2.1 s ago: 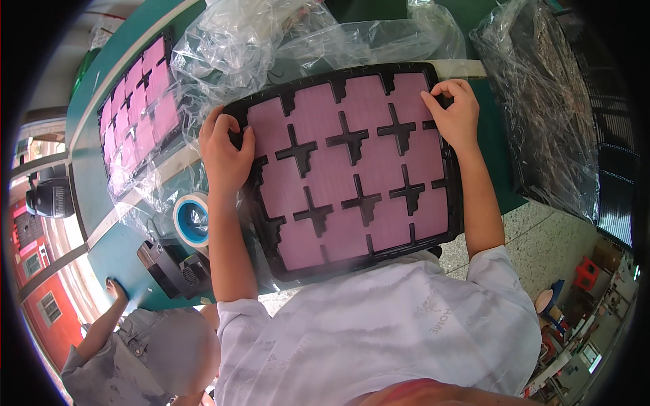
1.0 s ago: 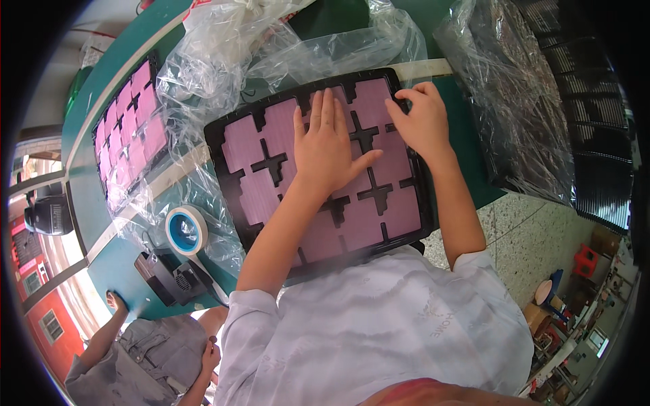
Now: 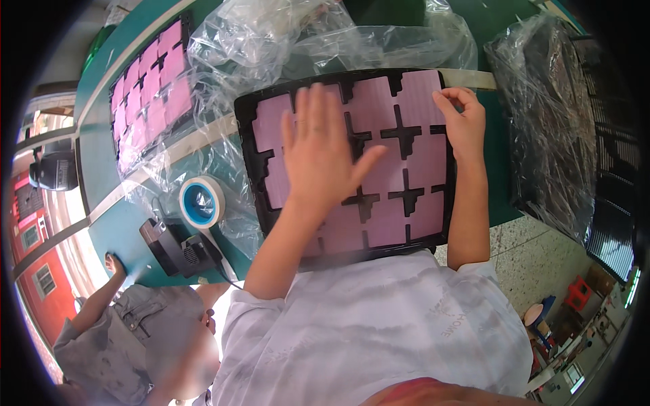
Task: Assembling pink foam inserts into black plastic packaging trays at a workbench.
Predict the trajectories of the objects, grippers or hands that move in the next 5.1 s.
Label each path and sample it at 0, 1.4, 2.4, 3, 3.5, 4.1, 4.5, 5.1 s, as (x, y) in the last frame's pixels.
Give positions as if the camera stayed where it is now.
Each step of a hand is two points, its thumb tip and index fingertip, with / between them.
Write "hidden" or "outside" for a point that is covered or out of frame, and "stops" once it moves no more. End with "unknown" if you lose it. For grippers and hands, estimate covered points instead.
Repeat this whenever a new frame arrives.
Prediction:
left hand: (379, 147)/(327, 96) (406, 143)/(375, 92) (359, 173)/(354, 131) (405, 233)/(414, 214) (411, 226)/(413, 216) (397, 233)/(408, 220) (313, 237)/(312, 227) (278, 247)/(279, 241)
right hand: (433, 93)/(437, 94) (421, 91)/(428, 94) (448, 165)/(454, 154) (428, 227)/(425, 216) (426, 226)/(425, 218) (440, 227)/(443, 223) (442, 226)/(445, 224) (441, 216)/(441, 212)

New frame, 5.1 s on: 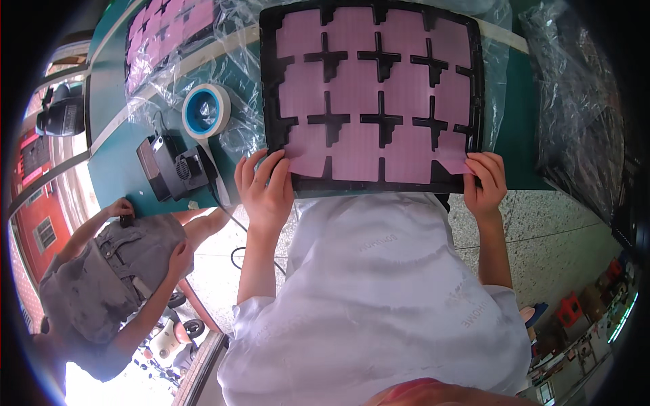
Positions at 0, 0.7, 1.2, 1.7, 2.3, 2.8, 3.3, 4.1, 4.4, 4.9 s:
left hand: (283, 167)/(286, 159) (282, 173)/(289, 168) (285, 172)/(291, 166) (285, 173)/(290, 166) (284, 175)/(291, 167) (284, 175)/(291, 168) (285, 175)/(291, 168) (302, 97)/(307, 70) (304, 111)/(308, 82) (330, 137)/(309, 89)
right hand: (467, 164)/(468, 158) (473, 167)/(474, 162) (472, 168)/(473, 165) (471, 167)/(472, 162) (472, 167)/(472, 162) (471, 167)/(472, 162) (471, 167)/(472, 162) (471, 168)/(473, 164) (474, 176)/(474, 164) (458, 161)/(468, 147)

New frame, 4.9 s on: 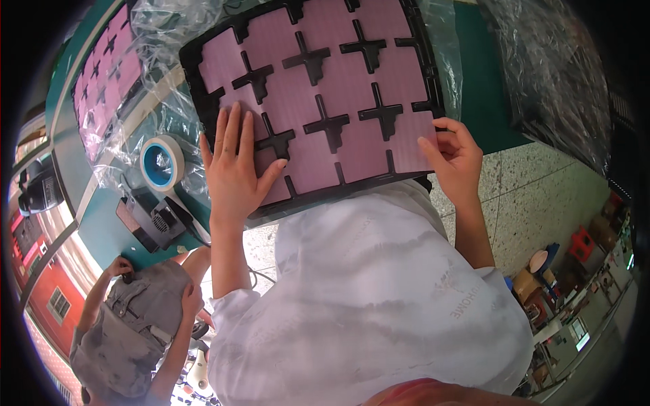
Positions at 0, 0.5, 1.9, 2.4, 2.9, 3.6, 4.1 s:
left hand: (283, 155)/(248, 113) (351, 200)/(344, 151) (394, 190)/(399, 141) unknown

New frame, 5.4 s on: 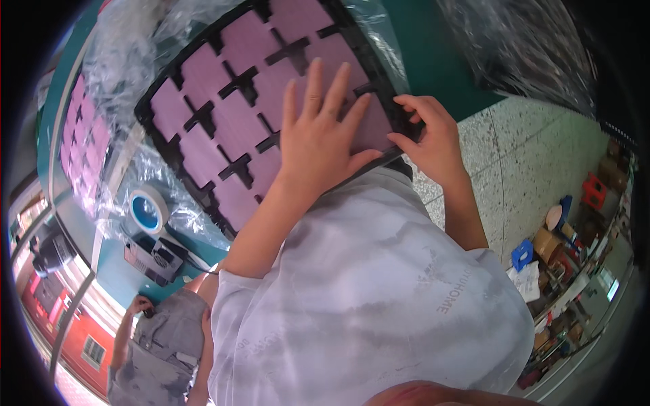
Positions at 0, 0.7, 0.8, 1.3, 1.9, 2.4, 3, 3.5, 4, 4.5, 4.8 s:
pink die-cut foam sheet: (256, 111) (256, 111) (256, 111) (256, 111) (256, 111) (256, 111) (256, 111) (269, 103) stops
left hand: (378, 151)/(366, 99) (293, 226)/(252, 199) (294, 228)/(255, 201) (261, 166)/(223, 138) (267, 168)/(217, 139) (278, 117)/(233, 72) (314, 68)/(277, 22) unknown
right hand: (394, 137)/(398, 100) (394, 109)/(399, 80) (397, 109)/(400, 80) (351, 72)/(338, 43) (349, 118)/(338, 62) (331, 17)/(339, 1) outside (323, 8)/(343, 7) (322, 3)/outside stops

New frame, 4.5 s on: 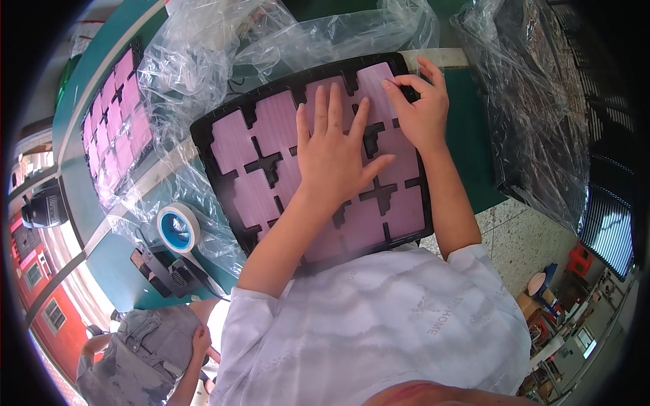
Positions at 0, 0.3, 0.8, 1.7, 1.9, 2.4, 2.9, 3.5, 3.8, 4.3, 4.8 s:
left hand: (387, 156)/(364, 101) (388, 157)/(370, 103) (256, 133)/(245, 116) (225, 134)/(220, 126) (225, 139)/(221, 132) (220, 129)/(214, 125) (220, 125)/(215, 121) (226, 135)/(212, 115) (293, 178)/(255, 143) (268, 150)/(238, 125) (221, 152)/(212, 149)
right hand: (385, 85)/(393, 80) (386, 84)/(393, 79) (395, 86)/(401, 78) (421, 106)/(421, 106) (422, 106)/(419, 104) (407, 88)/(407, 80) (400, 80)/(404, 75) (401, 79)/(405, 75) stops

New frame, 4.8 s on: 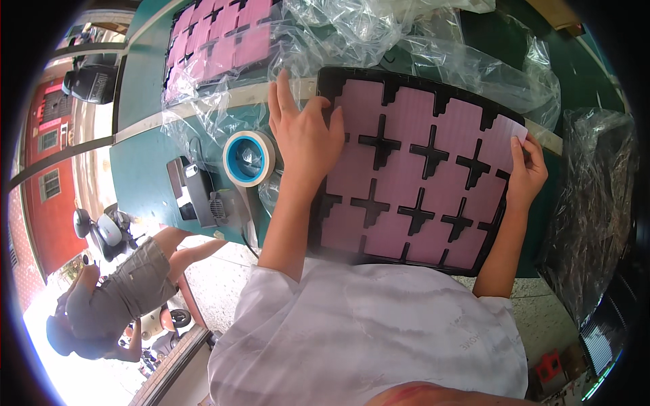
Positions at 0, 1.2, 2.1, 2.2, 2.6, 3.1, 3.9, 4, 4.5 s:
left hand: (336, 110)/(328, 102) (335, 100)/(330, 103) (334, 99)/(328, 100) (336, 99)/(329, 100) (344, 98)/(333, 99) (343, 103)/(328, 103) (340, 102)/(333, 103) stops

